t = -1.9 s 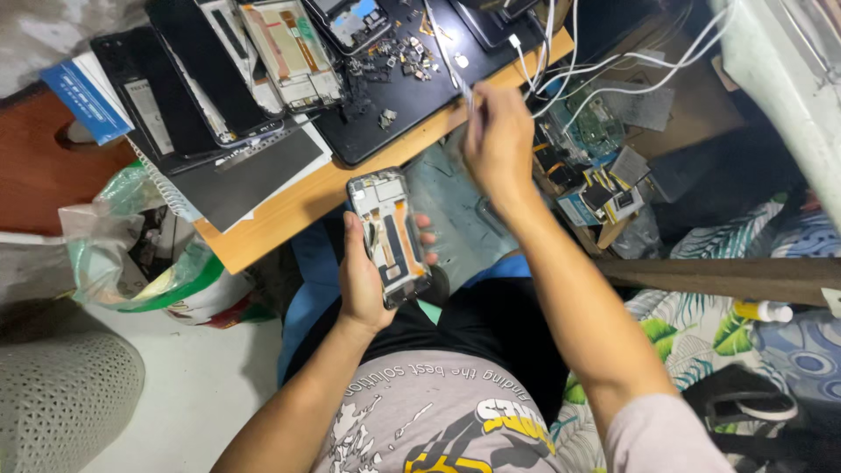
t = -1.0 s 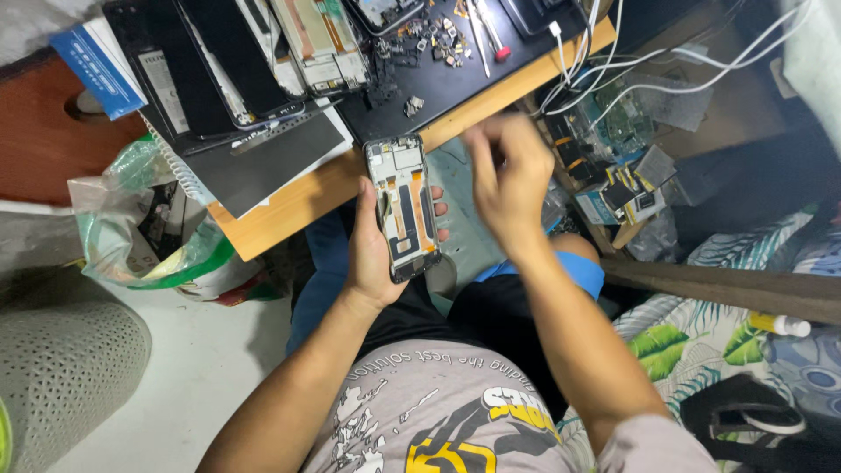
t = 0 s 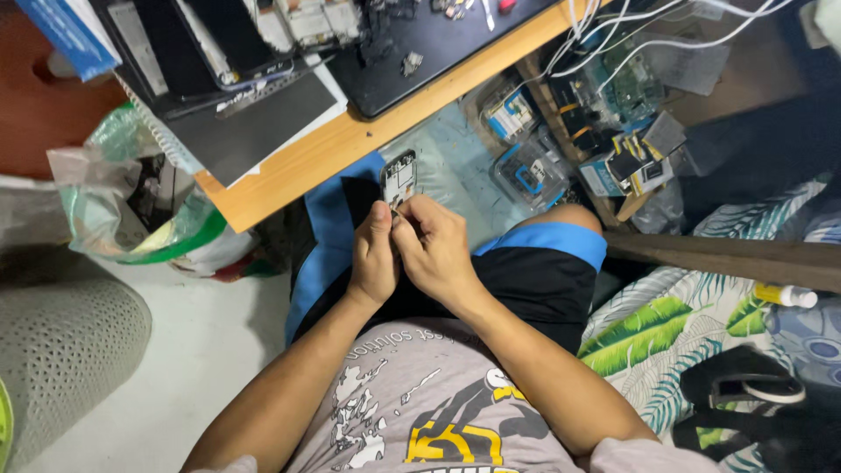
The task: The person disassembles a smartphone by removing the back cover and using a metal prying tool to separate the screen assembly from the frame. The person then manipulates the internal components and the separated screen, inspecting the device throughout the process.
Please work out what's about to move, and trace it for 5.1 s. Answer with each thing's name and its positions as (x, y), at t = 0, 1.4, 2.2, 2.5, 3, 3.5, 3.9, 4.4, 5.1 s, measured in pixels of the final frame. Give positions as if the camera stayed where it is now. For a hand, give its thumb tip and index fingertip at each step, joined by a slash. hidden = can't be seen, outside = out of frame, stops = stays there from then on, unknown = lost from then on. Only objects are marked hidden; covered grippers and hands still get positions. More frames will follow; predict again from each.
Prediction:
opened smartphone with cracked screen: (398, 194) (408, 195) (409, 182) (410, 184) (405, 185) (418, 188) (407, 188) (403, 189) (411, 198)
left hand: (377, 205)/(401, 228) (384, 171)/(422, 183) (392, 180)/(416, 184) (394, 179)/(419, 184) (377, 171)/(418, 172) (403, 184)/(423, 188) (378, 173)/(418, 175) (373, 172)/(414, 171) (376, 179)/(418, 178)
right hand: (400, 218)/(404, 220) (428, 204)/(423, 210) (408, 229)/(419, 228) (412, 228)/(421, 228) (400, 240)/(407, 241) (418, 224)/(425, 224) (422, 222)/(432, 228) (416, 224)/(421, 202) (423, 193)/(437, 193)

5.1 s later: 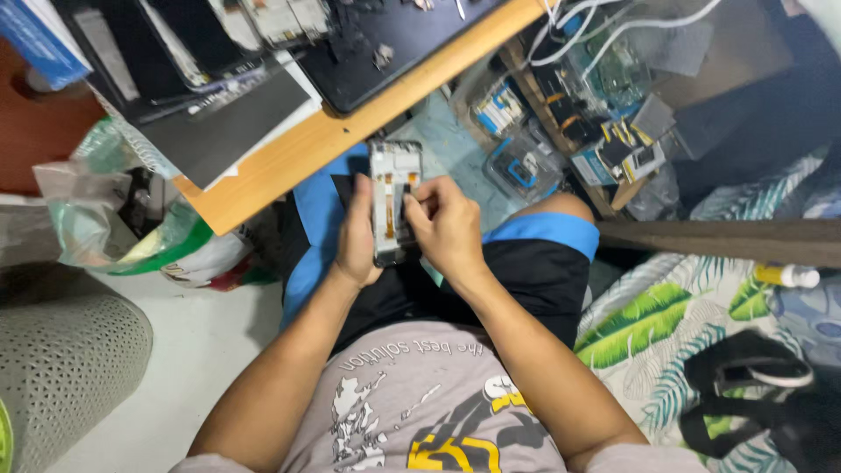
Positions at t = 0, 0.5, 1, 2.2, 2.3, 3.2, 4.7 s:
opened smartphone with cracked screen: (396, 202) (398, 202) (398, 202) (414, 200) (404, 193) (404, 167) (435, 225)
left hand: (360, 186)/(402, 182) (404, 207)/(411, 192) (406, 211)/(415, 189) (391, 190)/(420, 185) (378, 179)/(413, 177) (380, 175)/(384, 128) (411, 266)/(434, 234)
right hand: (408, 197)/(422, 197) (418, 202)/(435, 179) (406, 233)/(412, 202) (420, 218)/(426, 212) (421, 247)/(428, 240) (414, 243)/(448, 181) (450, 269)/(458, 184)

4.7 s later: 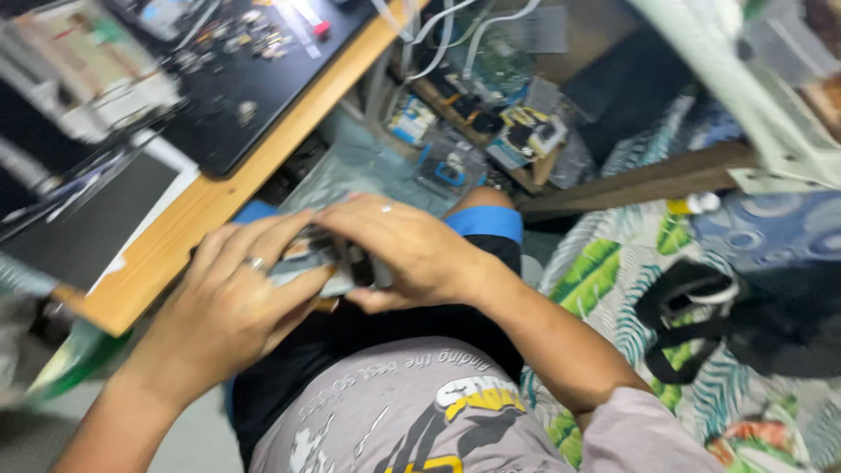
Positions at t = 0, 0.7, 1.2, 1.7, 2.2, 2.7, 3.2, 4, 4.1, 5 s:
opened smartphone with cracked screen: (319, 260) (305, 251) (306, 286) (309, 288) (307, 293) (312, 291) (316, 292) (325, 255) (322, 252) (319, 257)
left hand: (311, 306)/(321, 270) (302, 288)/(291, 253) (270, 277)/(312, 248) (265, 280)/(319, 248) (268, 286)/(302, 257) (281, 286)/(311, 260) (288, 286)/(324, 260) (340, 285)/(319, 252) (341, 278)/(310, 242) (354, 282)/(334, 254)
right hand: (354, 295)/(321, 217) (309, 266)/(320, 195) (312, 272)/(327, 211) (323, 266)/(332, 210) (321, 268)/(329, 221) (322, 270)/(330, 215) (324, 273)/(332, 223) (342, 252)/(337, 191) (351, 258)/(338, 203) (355, 223)/(359, 222)

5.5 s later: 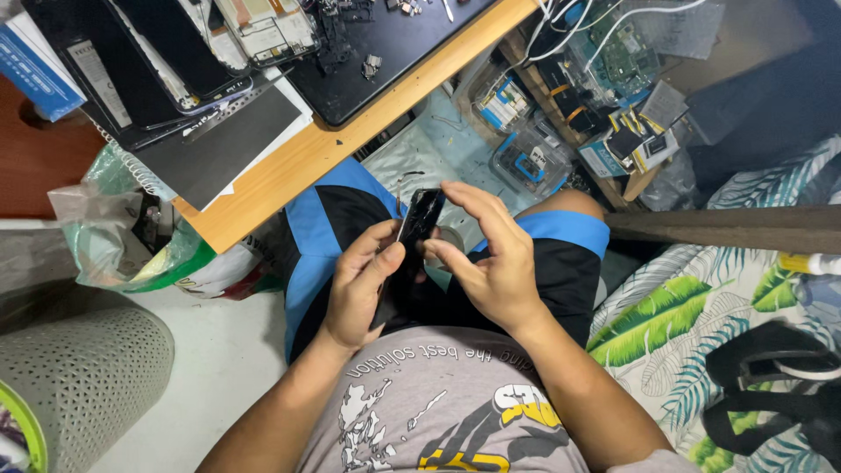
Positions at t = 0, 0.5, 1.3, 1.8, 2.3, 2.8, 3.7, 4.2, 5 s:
opened smartphone with cracked screen: (407, 256) (408, 261) (406, 268) (413, 281) (402, 260) (409, 269) stops
thin flat metal prying tool: hidden hidden hidden hidden (724, 186) (434, 232) (432, 219) (439, 215) (451, 216)
left hand: (397, 248)/(417, 227) (386, 242)/(422, 226) (385, 245)/(420, 230) (388, 251)/(429, 238) (366, 237)/(422, 220) (390, 257)/(412, 235) stops
right hand: (430, 245)/(451, 192) (424, 255)/(452, 195) (671, 141)/(697, 120) unknown

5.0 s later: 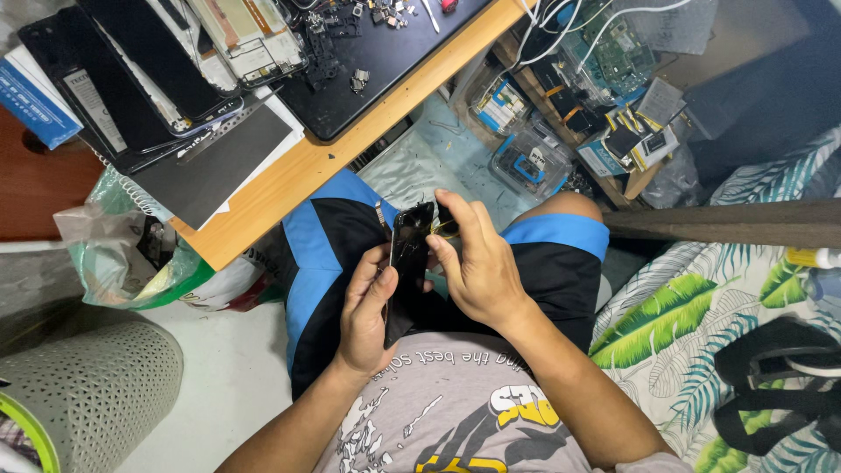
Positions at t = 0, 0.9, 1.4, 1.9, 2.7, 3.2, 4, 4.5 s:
opened smartphone with cracked screen: (409, 273) (388, 254) (383, 189) (368, 183) (380, 184) (383, 183) (408, 211) (417, 230)
thin flat metal prying tool: (443, 223) (449, 245) (442, 268) (441, 261) (452, 257) (429, 273) (473, 197) (478, 185)
left hand: (390, 267)/(409, 243) (350, 226)/(407, 207) (338, 172)/(391, 145) (315, 168)/(378, 138) (328, 171)/(381, 138) (339, 175)/(377, 141) (359, 192)/(423, 162) (372, 211)/(431, 193)
right hand: (434, 238)/(440, 191) (447, 262)/(449, 213) (436, 287)/(441, 241) (434, 281)/(445, 235) (440, 272)/(455, 231) (421, 289)/(431, 247) (462, 220)/(475, 164) (464, 208)/(479, 149)

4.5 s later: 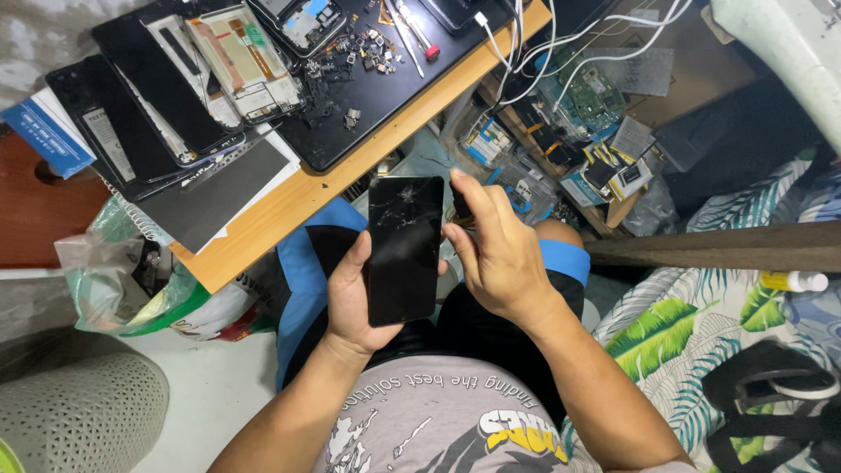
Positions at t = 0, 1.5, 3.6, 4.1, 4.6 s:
opened smartphone with cracked screen: (403, 250) (411, 259) (397, 256) (388, 265) (384, 270)
thin flat metal prying tool: (460, 206) (435, 219) hidden hidden hidden
left hand: (360, 232)/(417, 215) (397, 249)/(418, 223) (364, 234)/(413, 216) (358, 249)/(395, 223) (359, 258)/(393, 236)
right hand: (448, 227)/(459, 173) (425, 239)/(438, 185) unknown

